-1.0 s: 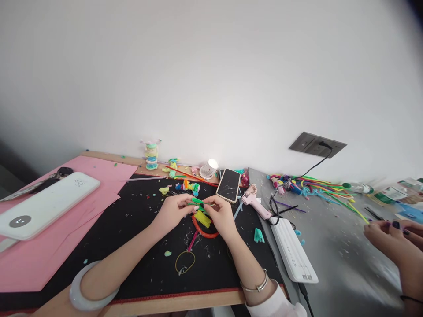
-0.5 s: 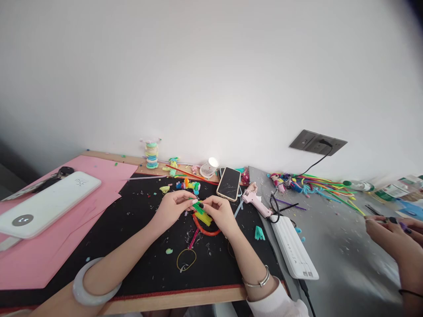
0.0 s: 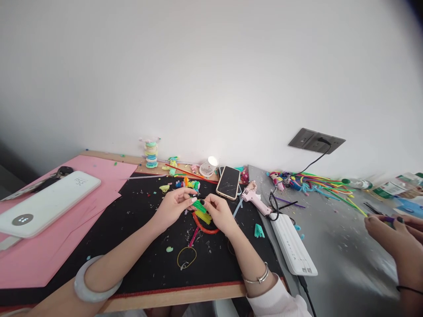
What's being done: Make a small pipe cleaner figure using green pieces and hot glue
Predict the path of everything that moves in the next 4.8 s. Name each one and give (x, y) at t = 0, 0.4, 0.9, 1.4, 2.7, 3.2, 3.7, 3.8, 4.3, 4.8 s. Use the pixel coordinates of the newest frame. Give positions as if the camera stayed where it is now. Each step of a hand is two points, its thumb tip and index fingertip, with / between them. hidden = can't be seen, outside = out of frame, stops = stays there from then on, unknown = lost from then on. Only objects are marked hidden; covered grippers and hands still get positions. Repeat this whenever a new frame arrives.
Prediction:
green pipe cleaner figure: (198, 204) (200, 202) (201, 201) (200, 204) (200, 201) (200, 205) (197, 204) (198, 202) (199, 196) (200, 194)
right hand: (204, 201)/(207, 209) (206, 198)/(207, 202) (205, 200)/(205, 200) (203, 206)/(203, 203) (207, 198)/(204, 199) (205, 199)/(206, 204) (205, 203)/(201, 197) (207, 201)/(203, 192) (206, 201)/(204, 197) (208, 201)/(206, 197)

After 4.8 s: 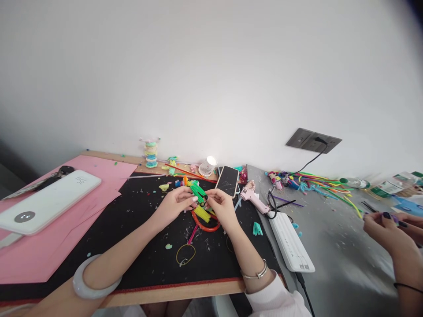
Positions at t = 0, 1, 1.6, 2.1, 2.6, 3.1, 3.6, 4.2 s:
green pipe cleaner figure: (198, 192) (202, 197) (197, 191) (193, 186) stops
pink hot glue gun: (251, 195) (251, 195) (251, 195) (250, 192) (253, 188) (255, 180) (222, 192) (217, 194)
left hand: (198, 198)/(197, 193) (196, 196)/(197, 193) (192, 191)/(190, 190) (185, 187)/(185, 185) (184, 187)/(184, 184) (184, 187)/(184, 183) (184, 188)/(185, 185) (185, 188)/(187, 186)
right hand: (207, 199)/(204, 195) (212, 196)/(207, 192) (223, 191)/(220, 181) (255, 201)/(259, 192) (254, 198)/(260, 190) (251, 189)/(256, 182) (215, 199)/(212, 198) (212, 201)/(208, 199)

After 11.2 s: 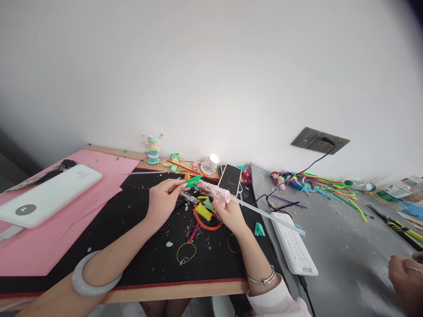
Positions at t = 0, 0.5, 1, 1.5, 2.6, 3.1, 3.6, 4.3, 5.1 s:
green pipe cleaner figure: (193, 182) (192, 181) (192, 182) (192, 181) (194, 181) (199, 185) (207, 192) (199, 205) (200, 206)
pink hot glue gun: (218, 194) (220, 192) (221, 191) (223, 189) (254, 191) (254, 195) stops
left hand: (184, 185)/(186, 182) (183, 184)/(185, 181) (183, 184)/(185, 182) (183, 183)/(184, 181) (185, 181)/(185, 178) (190, 185)/(189, 182) (200, 196)/(198, 192) (200, 198)/(193, 210) (200, 199)/(196, 208)
right hand: (214, 200)/(209, 201) (215, 199)/(211, 204) (217, 198)/(214, 204) (218, 196)/(218, 208) (257, 199)/(264, 191) (219, 194)/(216, 190) (212, 195)/(212, 196) (206, 199)/(207, 207) (205, 202)/(207, 208)

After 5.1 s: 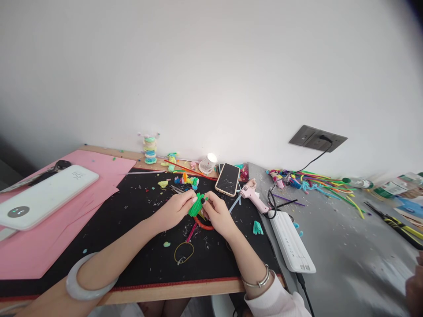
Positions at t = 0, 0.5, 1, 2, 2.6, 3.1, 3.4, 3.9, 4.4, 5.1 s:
green pipe cleaner figure: (197, 205) (197, 206) (197, 205) (199, 199) (200, 200) (199, 200) (198, 196) stops

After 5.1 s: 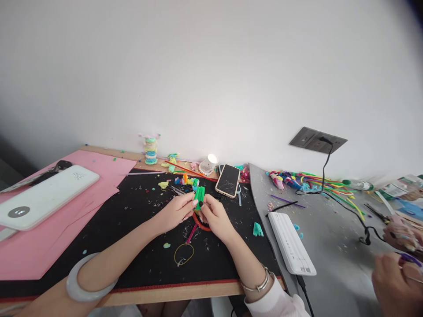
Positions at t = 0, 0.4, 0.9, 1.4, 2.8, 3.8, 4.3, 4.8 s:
green pipe cleaner figure: (199, 197) (200, 198) (201, 206) (196, 210) (196, 210) (197, 205) (200, 201) (200, 202)
left hand: (199, 201)/(190, 210) (199, 201)/(191, 210) (201, 207)/(197, 217) (199, 200)/(194, 210) stops

